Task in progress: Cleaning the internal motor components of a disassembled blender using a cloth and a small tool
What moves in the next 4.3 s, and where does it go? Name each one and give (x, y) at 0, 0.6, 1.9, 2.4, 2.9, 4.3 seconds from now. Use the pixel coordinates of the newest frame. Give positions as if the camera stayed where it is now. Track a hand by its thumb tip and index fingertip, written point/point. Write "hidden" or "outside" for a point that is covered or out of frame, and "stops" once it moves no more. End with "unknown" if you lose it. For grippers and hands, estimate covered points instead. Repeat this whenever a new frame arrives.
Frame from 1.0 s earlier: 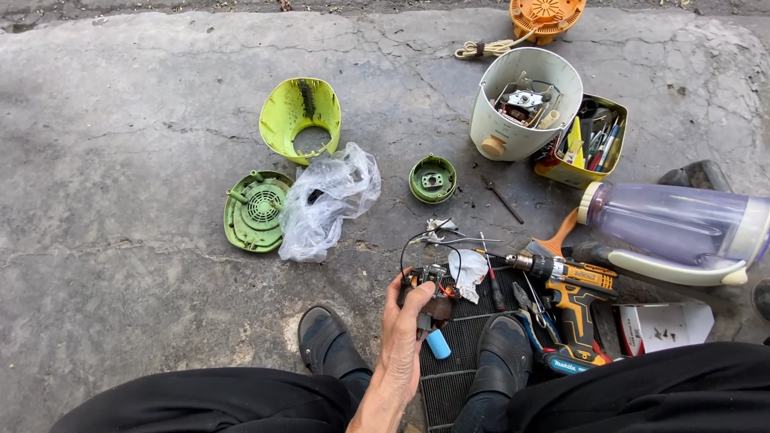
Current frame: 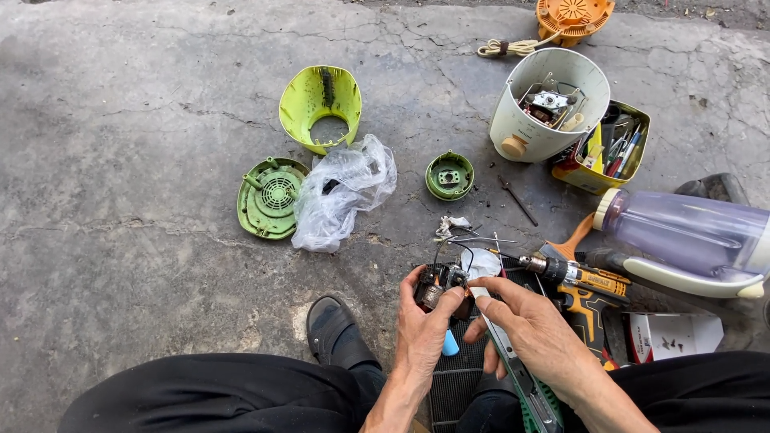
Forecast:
right hand: (484, 297)/(467, 285) (485, 292)/(479, 274) (483, 294)/(473, 287) stops

